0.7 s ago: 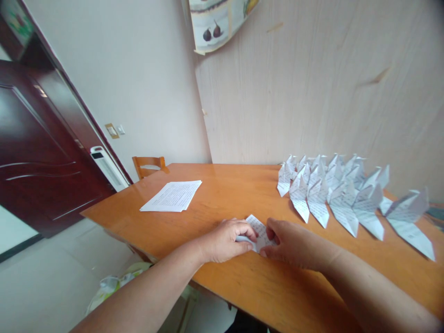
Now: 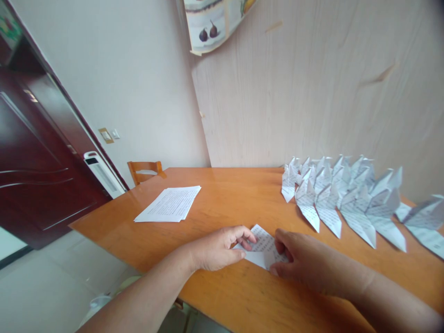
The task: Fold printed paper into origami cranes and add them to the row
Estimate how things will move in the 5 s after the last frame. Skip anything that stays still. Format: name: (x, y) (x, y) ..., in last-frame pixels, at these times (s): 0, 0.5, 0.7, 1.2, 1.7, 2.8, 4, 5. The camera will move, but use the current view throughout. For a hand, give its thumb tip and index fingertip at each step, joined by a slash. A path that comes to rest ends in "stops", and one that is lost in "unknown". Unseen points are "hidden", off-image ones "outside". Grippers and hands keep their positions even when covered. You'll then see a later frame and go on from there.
left hand: (244, 258)/(255, 245) (235, 255)/(253, 251) (233, 254)/(254, 250) (232, 246)/(249, 240) (251, 274)/(267, 276) (259, 266)/(273, 263) (272, 300)/(268, 265) (241, 255)/(252, 246)
right hand: (279, 268)/(282, 258) (280, 270)/(282, 260) (280, 271)/(283, 260) (281, 269)/(283, 260) (279, 271)/(282, 259) (281, 270)/(282, 257) (277, 239)/(272, 228) (288, 251)/(278, 253)

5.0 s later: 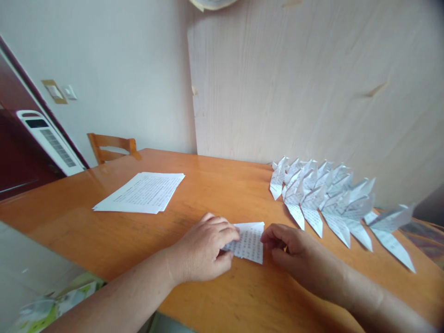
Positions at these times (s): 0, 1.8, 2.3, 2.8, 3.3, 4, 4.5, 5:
left hand: (228, 255)/(241, 245) (229, 260)/(223, 259) (236, 245)/(229, 254) (233, 243)/(227, 252) (231, 242)/(226, 251) (230, 245)/(226, 248) (230, 249)/(229, 240) (231, 246)/(232, 239)
right hand: (277, 251)/(267, 253) (272, 244)/(265, 246) (277, 246)/(267, 245) (269, 251)/(267, 248) (266, 244)/(264, 244) (269, 246)/(264, 244) (266, 247)/(263, 247) (266, 249)/(263, 248)

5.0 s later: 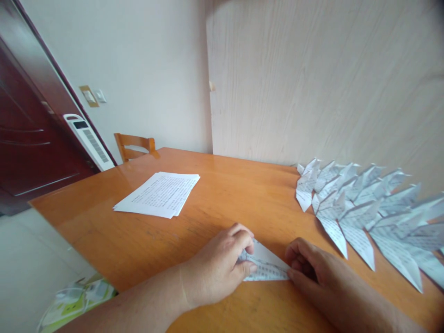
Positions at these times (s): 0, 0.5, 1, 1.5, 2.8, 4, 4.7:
left hand: (251, 266)/(253, 258) (255, 267)/(267, 272) (253, 270)/(283, 278) (252, 269)/(283, 279) (253, 266)/(279, 279) (248, 264)/(272, 271) (256, 266)/(278, 269)
right hand: (293, 272)/(290, 271) (298, 271)/(292, 269) (300, 272)/(294, 269) (306, 274)/(294, 267) (292, 298)/(286, 310) (269, 306)/(254, 290) (261, 310)/(248, 292)

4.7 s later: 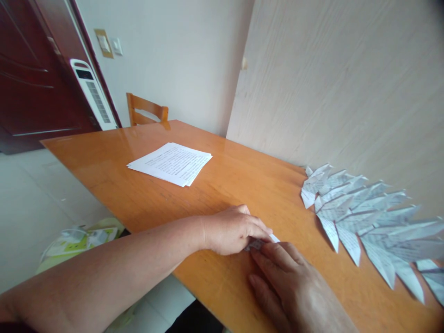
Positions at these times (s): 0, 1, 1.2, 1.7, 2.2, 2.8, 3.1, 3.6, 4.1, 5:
partly folded printed paper: (262, 241) (259, 241) (261, 240) (259, 243) (255, 235) (255, 236) (256, 236) (264, 241) stops
right hand: (259, 275)/(249, 259) (254, 277)/(245, 254) (254, 278)/(244, 253) (274, 249)/(271, 254) (261, 250)/(265, 250) (256, 251)/(266, 250) (262, 252)/(270, 246) (279, 254)/(285, 246) (287, 256)/(297, 252) (292, 239)/(293, 243)

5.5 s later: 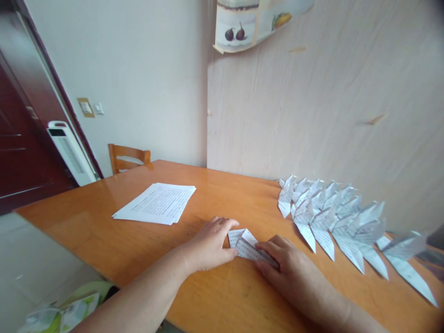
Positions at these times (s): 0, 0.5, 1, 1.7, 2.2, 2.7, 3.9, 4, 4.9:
partly folded printed paper: (246, 246) (252, 257) (251, 265) (259, 290) (261, 320) outside outside outside outside
left hand: (235, 252)/(240, 230) (237, 247)/(242, 239) (245, 254)/(247, 243) (255, 283)/(253, 265) (253, 299)/(254, 285) outside/(245, 329) outside outside unknown
right hand: (262, 263)/(254, 254) (267, 248)/(264, 229) (267, 260)/(258, 228) (268, 265)/(262, 261) (279, 266)/(274, 249) outside unknown

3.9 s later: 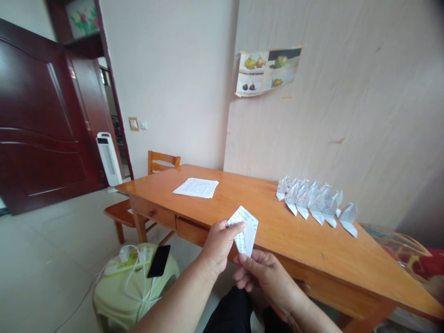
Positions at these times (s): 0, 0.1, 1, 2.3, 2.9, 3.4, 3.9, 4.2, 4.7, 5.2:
partly folded printed paper: (244, 232) (243, 231) (241, 238) (256, 237) (260, 235) (261, 230) stops
left hand: (247, 224)/(245, 228) (246, 224)/(245, 227) (243, 230)/(245, 230) (246, 243)/(255, 241) (255, 246)/(257, 243) (255, 240)/(255, 242) (255, 232)/(252, 235) (255, 231)/(251, 234) (254, 231)/(252, 230) (255, 231)/(259, 231)
right hand: (242, 253)/(237, 265) (242, 254)/(236, 266) (253, 244)/(248, 249) (270, 249)/(263, 243) (270, 251)/(268, 248) (269, 243)/(269, 248) (269, 234)/(270, 241) (268, 233)/(271, 240) (268, 235)/(270, 238) (269, 236)/(268, 236)

